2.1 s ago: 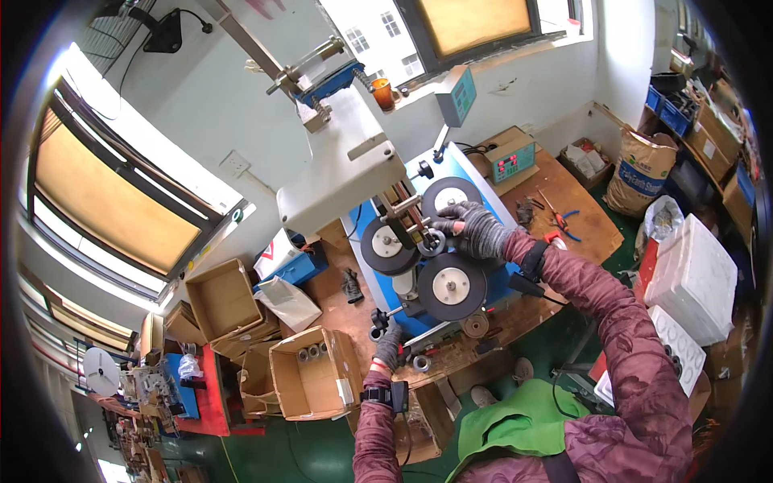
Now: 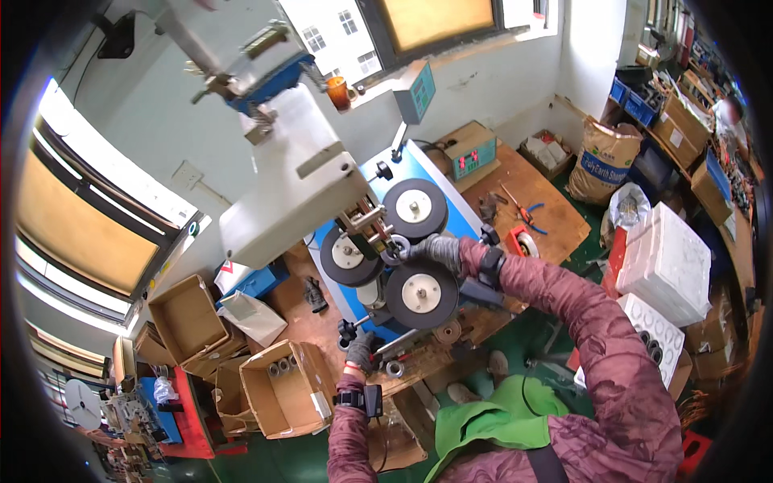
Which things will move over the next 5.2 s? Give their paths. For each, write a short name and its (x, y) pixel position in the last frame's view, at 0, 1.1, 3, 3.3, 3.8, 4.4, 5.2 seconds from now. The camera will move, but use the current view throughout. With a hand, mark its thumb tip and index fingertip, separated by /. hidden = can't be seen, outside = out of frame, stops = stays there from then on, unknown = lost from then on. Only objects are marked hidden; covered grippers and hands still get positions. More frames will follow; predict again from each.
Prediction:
left hand: (381, 340)/(383, 341) (353, 331)/(352, 326) (415, 313)/(410, 297) (436, 318)/(435, 314) (406, 277)/(402, 275) (400, 273)/(396, 271) (387, 266)/(384, 263)
right hand: (404, 255)/(401, 253) (446, 163)/(437, 165) (411, 290)/(412, 281) (451, 326)/(448, 318) (466, 304)/(463, 298) (458, 289)/(456, 285) (370, 231)/(378, 238)

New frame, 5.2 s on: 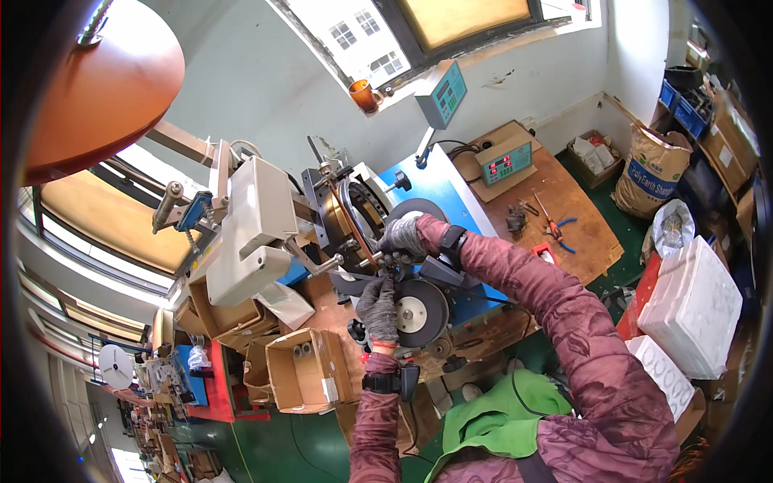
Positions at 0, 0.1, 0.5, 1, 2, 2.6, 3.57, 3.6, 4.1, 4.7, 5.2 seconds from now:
left hand: (388, 283)/(387, 279) (389, 281)/(386, 276) (387, 294)/(392, 292) (515, 346)/(516, 344) (488, 378)/(492, 378) (396, 429)/(397, 428) (393, 417)/(396, 416) (394, 417)/(397, 416) (400, 419)/(402, 418) (405, 420)/(407, 421) (412, 421)/(414, 422)
right hand: (375, 248)/(382, 256) (384, 256)/(393, 261) (390, 249)/(384, 240) (397, 244)/(389, 238) stops

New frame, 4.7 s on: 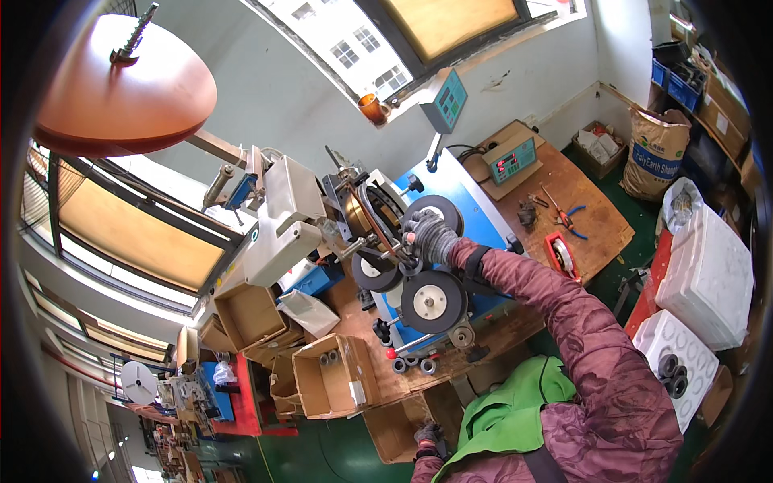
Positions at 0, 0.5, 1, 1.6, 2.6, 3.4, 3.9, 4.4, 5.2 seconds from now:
silver-gray wrapped ring core: (428, 366) (428, 366) (428, 366) (434, 364) (367, 472) (342, 469) (347, 468) outside (389, 467)
small dark scissors: hidden hidden hidden (491, 401) outside (289, 472) (311, 475) (352, 432) (355, 466)
left hand: (433, 421)/(435, 423) (439, 420)/(442, 421) (463, 401)/(467, 395) (442, 371)/(440, 361) (362, 476)/(357, 465) (335, 477)/(334, 468) (341, 473)/(342, 465) outside (386, 468)/(387, 465)
right hand: (413, 247)/(412, 239) (411, 246)/(409, 237) (467, 377)/(460, 365) (505, 404)/(507, 405) outside (330, 455)/(333, 460) (338, 454)/(342, 456) (375, 419)/(377, 415) (387, 453)/(394, 457)

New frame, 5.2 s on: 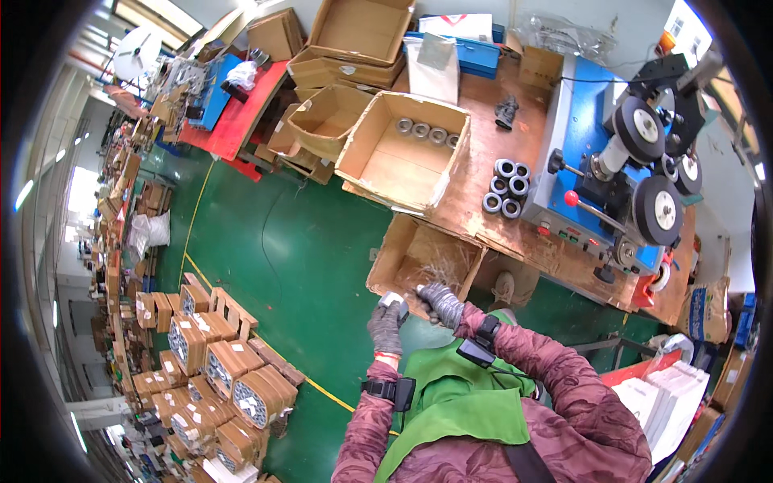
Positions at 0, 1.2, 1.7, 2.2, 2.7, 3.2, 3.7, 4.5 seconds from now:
silver-gray wrapped ring core: (393, 303) (568, 299) (584, 299) (581, 304) (578, 307) (599, 303) (597, 312) (625, 305)
small dark scissors: (423, 297) (591, 262) (591, 262) (591, 262) (591, 262) (591, 262) hidden hidden
left hand: (395, 305)/(392, 299) (571, 298)/(564, 298) (588, 303)/(579, 296) (586, 305)/(577, 296) (583, 309)/(574, 299) (600, 310)/(597, 302) (599, 318)/(598, 308) (624, 309)/(619, 301)
right hand: (418, 289)/(419, 299) (639, 292)/(643, 294) (626, 314)/(625, 317) (627, 297)/(619, 306) (623, 302)/(621, 300) (630, 314)/(622, 312) (622, 332)/(620, 315) (627, 311)/(631, 286)

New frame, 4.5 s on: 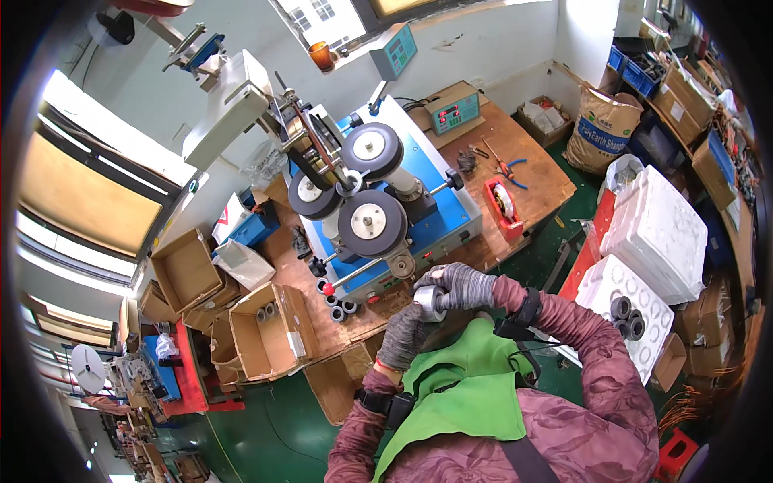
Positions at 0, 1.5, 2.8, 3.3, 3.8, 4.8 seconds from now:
silver-gray wrapped ring core: (430, 303) (430, 307) (434, 291) (438, 292) (444, 295) (451, 285)
left hand: (424, 312)/(429, 302) (413, 307)/(432, 291) (419, 307)/(427, 294) (417, 305)/(421, 310) (421, 316)/(421, 323) (417, 315)/(417, 303)
right hand: (435, 306)/(420, 287) (436, 329)/(418, 290) (444, 312)/(428, 268) (449, 316)/(429, 275) (457, 315)/(433, 277) (460, 303)/(442, 270)

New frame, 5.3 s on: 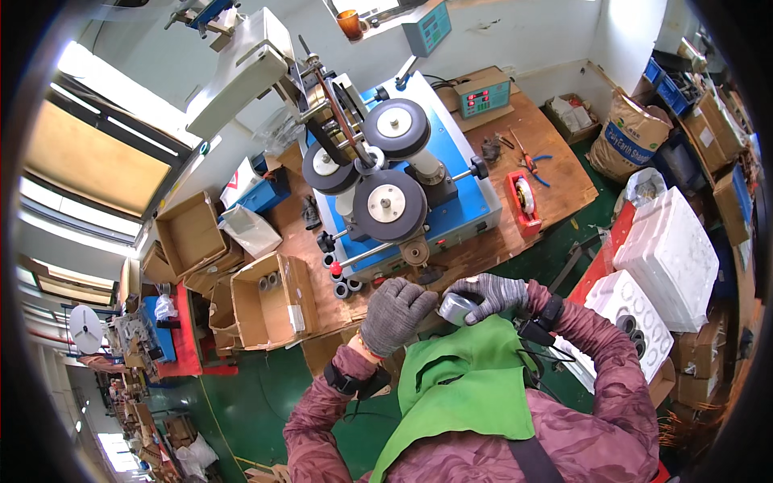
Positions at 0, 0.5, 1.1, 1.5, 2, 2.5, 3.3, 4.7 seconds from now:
silver-gray wrapped ring core: (458, 309) (455, 311) (453, 322) (459, 312) (475, 318) (447, 310) (458, 319) (434, 315)
left hand: (426, 308)/(433, 296) (415, 310)/(415, 279) (449, 313)/(447, 302) (431, 309)/(430, 287) (471, 348)/(475, 316) (455, 321)/(448, 302) (465, 328)/(455, 315) (439, 324)/(427, 311)
right hand: (469, 326)/(450, 297) (471, 318)/(445, 309) (468, 332)/(442, 320) (474, 323)/(447, 304) (490, 336)/(452, 309) (529, 231)/(529, 228) (530, 235)/(539, 236) (462, 318)/(462, 307)

